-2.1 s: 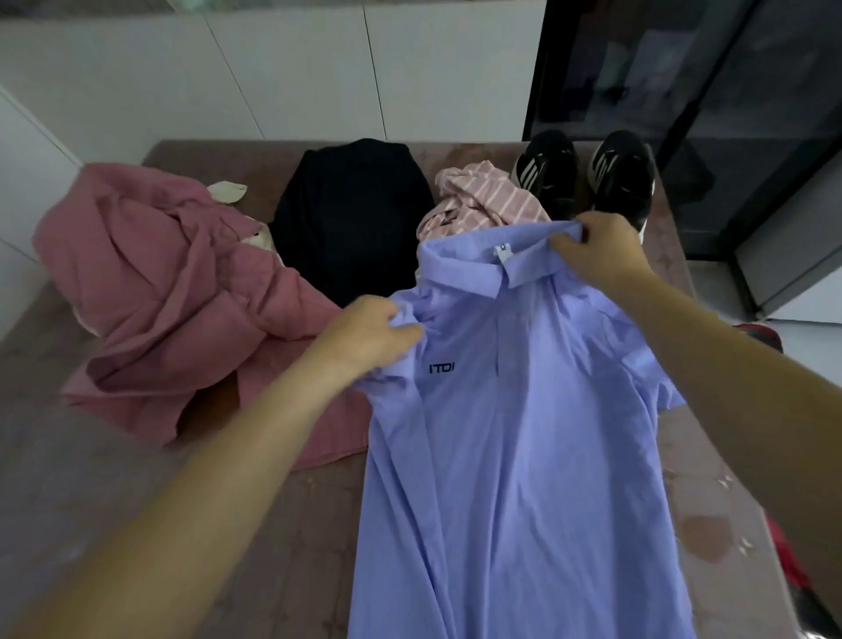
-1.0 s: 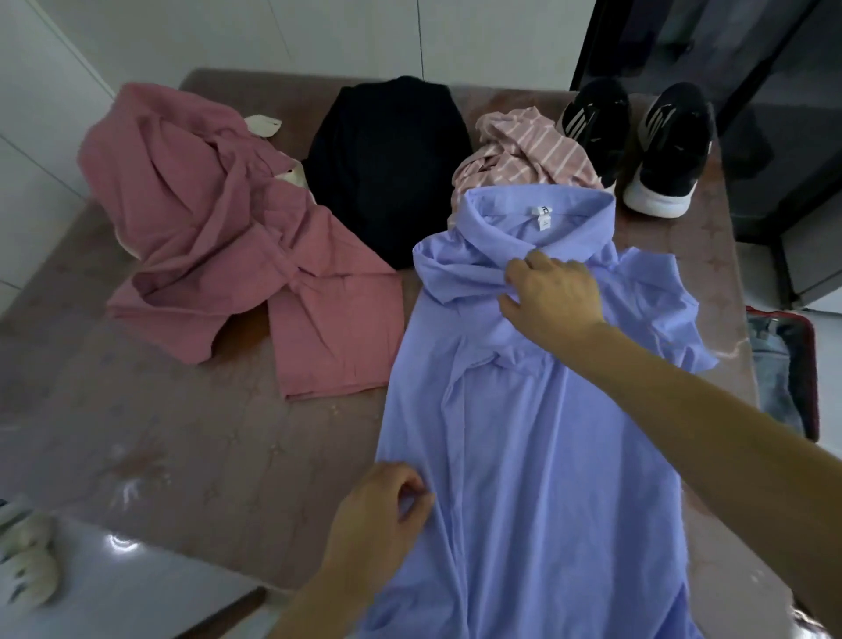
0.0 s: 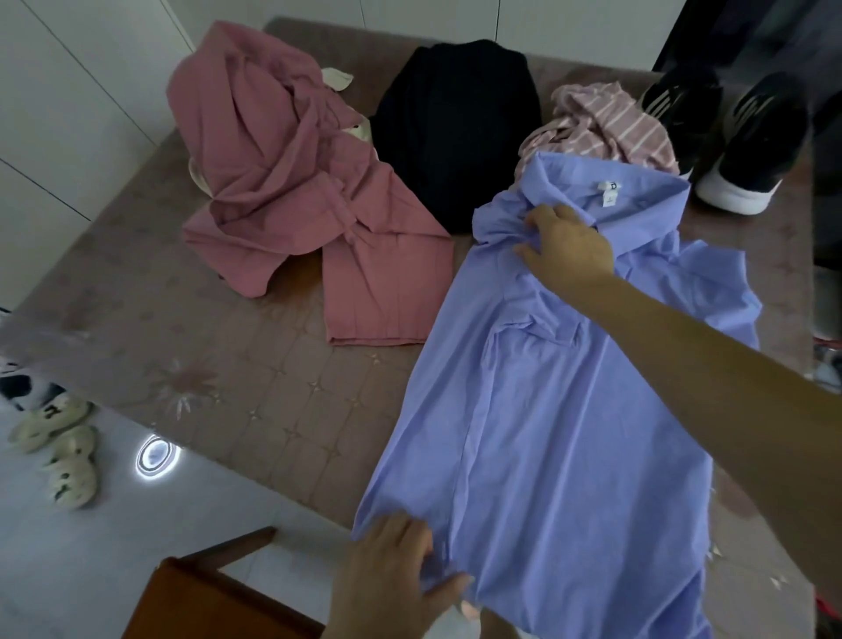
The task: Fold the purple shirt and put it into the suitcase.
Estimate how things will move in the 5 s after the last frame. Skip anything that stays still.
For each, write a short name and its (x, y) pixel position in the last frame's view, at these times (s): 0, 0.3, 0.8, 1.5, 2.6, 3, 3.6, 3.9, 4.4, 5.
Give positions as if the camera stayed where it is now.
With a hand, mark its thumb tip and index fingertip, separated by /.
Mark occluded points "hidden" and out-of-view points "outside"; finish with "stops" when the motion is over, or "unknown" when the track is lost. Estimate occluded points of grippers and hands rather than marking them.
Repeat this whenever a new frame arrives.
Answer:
purple collared shirt: (566, 395) (567, 403) (583, 411) (603, 412) (649, 440) (585, 422) (570, 421) (553, 411) (565, 416) (580, 433)
left hand: (461, 584)/(428, 567) (444, 615)/(434, 617) (558, 389)/(554, 388) (727, 301)/(720, 288) (817, 247)/(827, 247) (584, 272)/(600, 256) (546, 336)/(545, 318) (420, 489)/(410, 426) (417, 587)/(433, 519) (437, 525)/(462, 521)
right hand: (525, 240)/(537, 215) (556, 238)/(550, 232) (697, 451)/(694, 431) outside outside outside outside (640, 630)/outside outside outside/(682, 630)

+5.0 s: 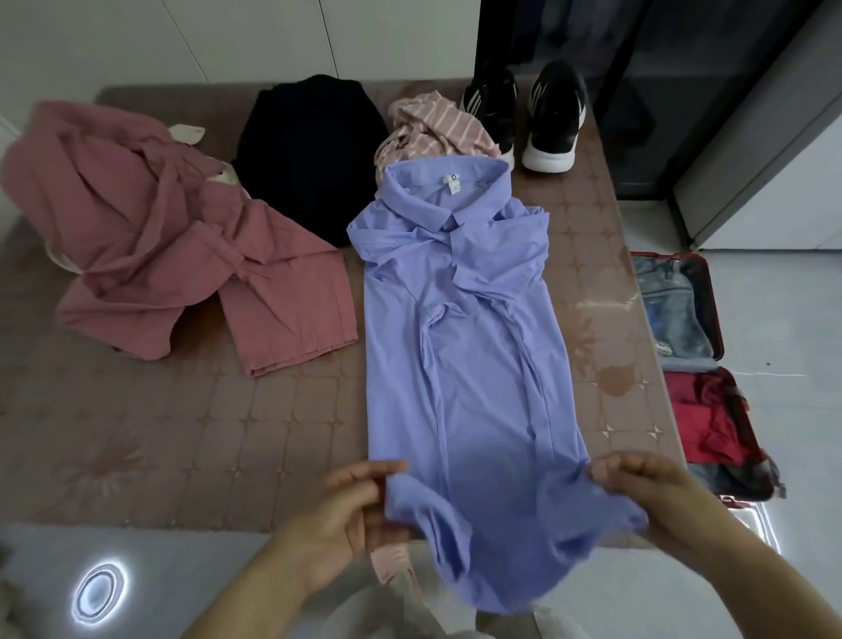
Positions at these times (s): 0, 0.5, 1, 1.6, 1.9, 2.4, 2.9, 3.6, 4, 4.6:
purple collared shirt: (474, 369) (462, 326) (462, 325) (462, 322) (460, 332) (462, 403) (461, 376) (463, 377) (459, 376) (463, 387)
left hand: (390, 494)/(409, 480) (380, 388)/(370, 360) (401, 370)/(397, 366) (393, 469)/(398, 428) (369, 472)/(384, 473) (363, 501)/(357, 502) (363, 320)/(360, 308) (410, 358)/(398, 335) (393, 303)/(383, 256) (390, 387)/(394, 380)
right hand: (603, 496)/(588, 488) (573, 360)/(578, 348) (543, 358)/(543, 352) (551, 437)/(542, 410) (564, 438)/(558, 434) (602, 479)/(601, 483) (540, 310)/(541, 301) (496, 347)/(508, 329) (503, 290)/(510, 252) (525, 360)/(518, 359)

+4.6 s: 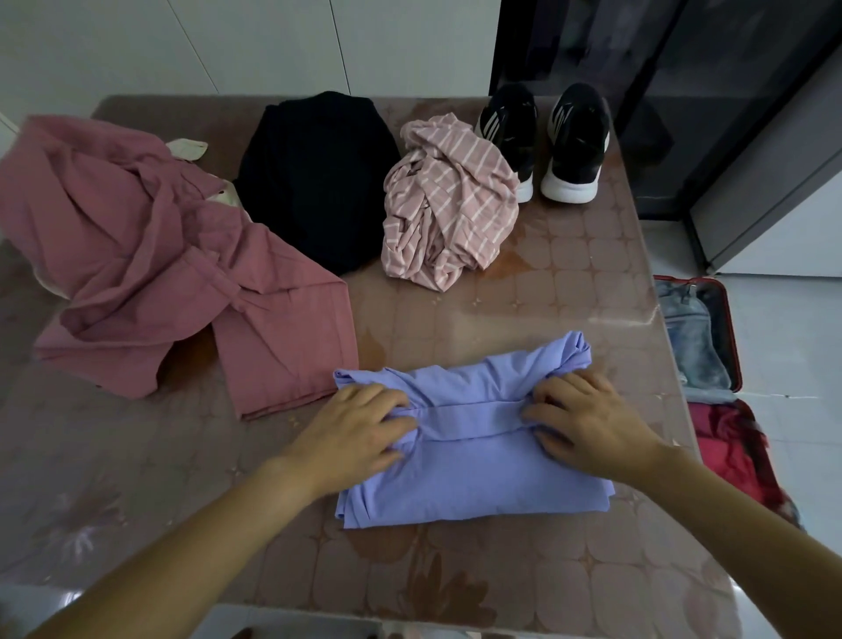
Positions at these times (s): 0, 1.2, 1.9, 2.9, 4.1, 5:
purple collared shirt: (474, 441) (467, 438) (524, 435) (550, 422) (546, 447) (741, 492)
left hand: (393, 439)/(397, 428) (405, 421)/(388, 414) (447, 372)/(445, 324) (571, 359)/(555, 336) (546, 388)/(516, 381) (696, 418)/(693, 434)
right hand: (542, 414)/(535, 411) (466, 467)/(469, 425) (483, 448)/(476, 432) (566, 460)/(569, 419) (602, 470)/(614, 470) (794, 494)/(805, 473)

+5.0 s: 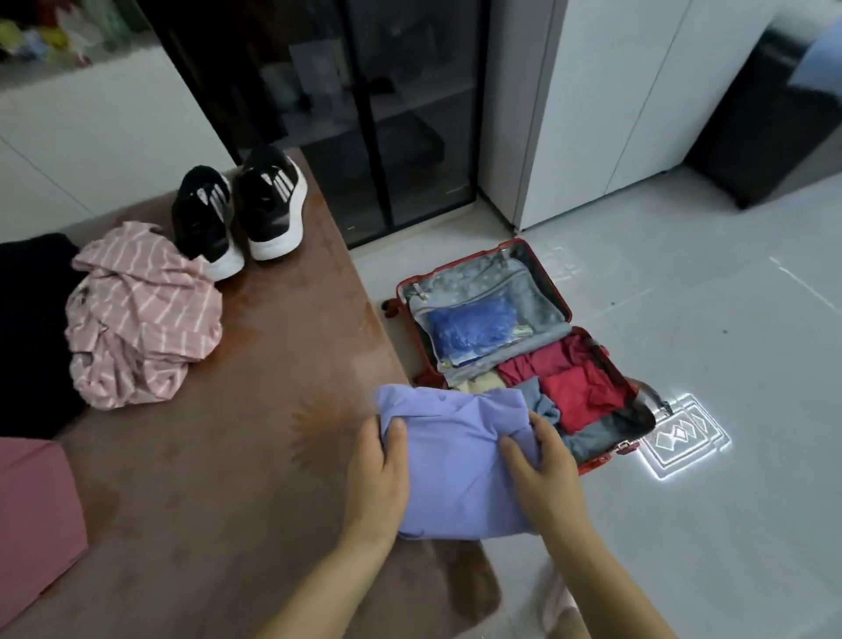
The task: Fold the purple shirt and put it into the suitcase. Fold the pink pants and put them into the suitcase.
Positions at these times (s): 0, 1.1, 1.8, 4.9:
purple collared shirt: (457, 461) (511, 407) (478, 390) hidden
pink pants: (33, 520) hidden hidden outside
left hand: (394, 417)/(401, 430) (477, 401)/(483, 411) (482, 398)/(468, 386) outside
right hand: (501, 437)/(505, 413) (532, 394)/(524, 388) (485, 390)/(484, 378) (104, 508)/(66, 434)

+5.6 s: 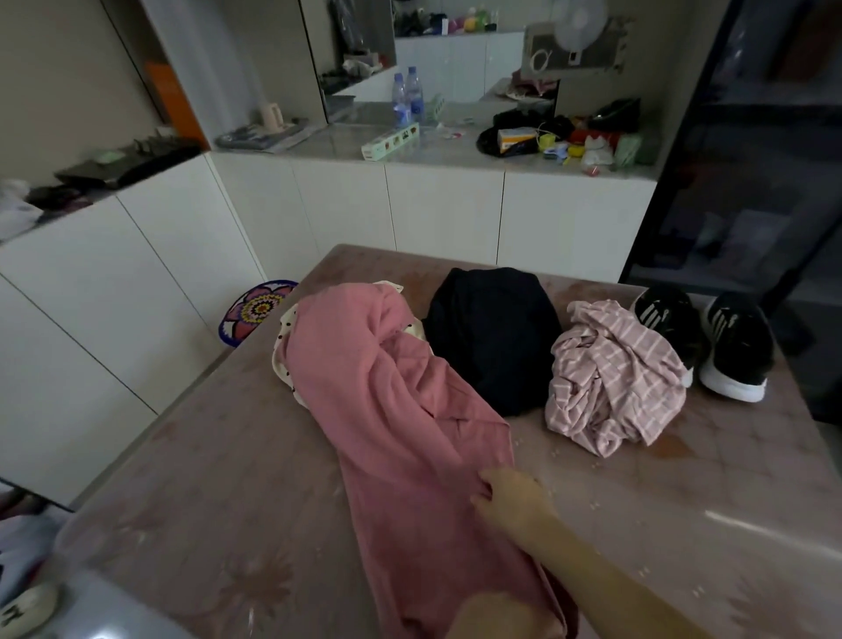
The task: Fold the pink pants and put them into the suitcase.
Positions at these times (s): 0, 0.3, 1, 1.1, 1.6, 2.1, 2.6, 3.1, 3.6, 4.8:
pink pants: (401, 441) (499, 457) (615, 493) (613, 489) (640, 505) (669, 522) (744, 570) (826, 553) outside outside
left hand: (488, 564)/(475, 550) (475, 457)/(468, 441) (479, 410)/(451, 409) (480, 382)/(472, 403) (502, 399)/(510, 393) (505, 361)/(510, 367) (634, 454)/(625, 425) (764, 361)/(789, 349) outside outside
right hand: (471, 494)/(479, 480) (624, 505)/(620, 499) (735, 494)/(750, 462) (646, 456)/(658, 431) (531, 419)/(542, 385) (659, 406)/(684, 439) (628, 418)/(607, 433) (605, 594)/(702, 493) (718, 441)/(768, 439) (794, 406)/outside

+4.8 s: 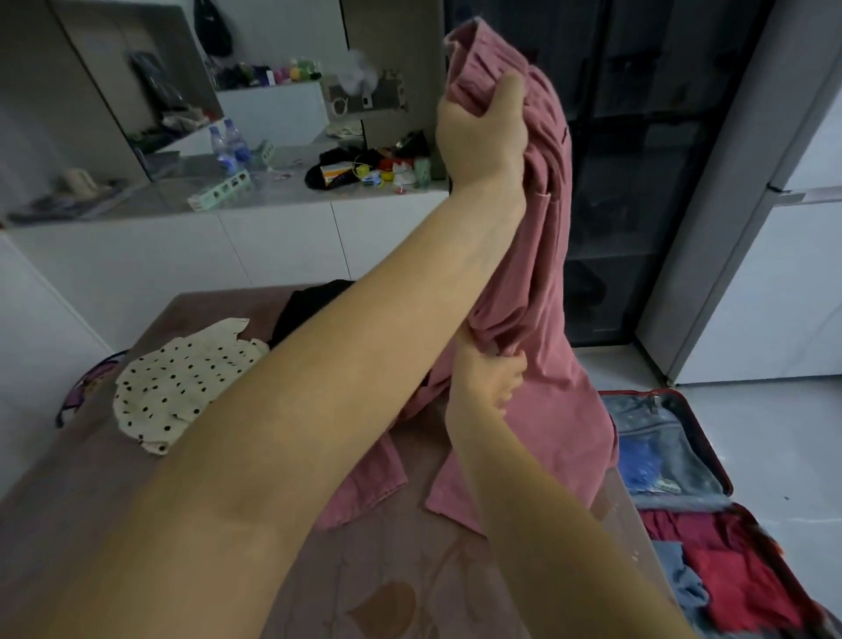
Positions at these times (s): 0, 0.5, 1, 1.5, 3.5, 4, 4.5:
pink pants: (533, 336) (504, 315) (601, 392) (778, 307) hidden (379, 488) (384, 477)
left hand: (516, 95)/(497, 98) (445, 99)/(432, 94) (409, 241)/(404, 233) (474, 191)/(474, 184) (165, 507)/(102, 510) (561, 518)/(545, 451) (593, 441)/(596, 432)
right hand: (461, 315)/(517, 350) (506, 332)/(515, 327) (630, 368)/(622, 352) (810, 248)/(811, 217) unknown

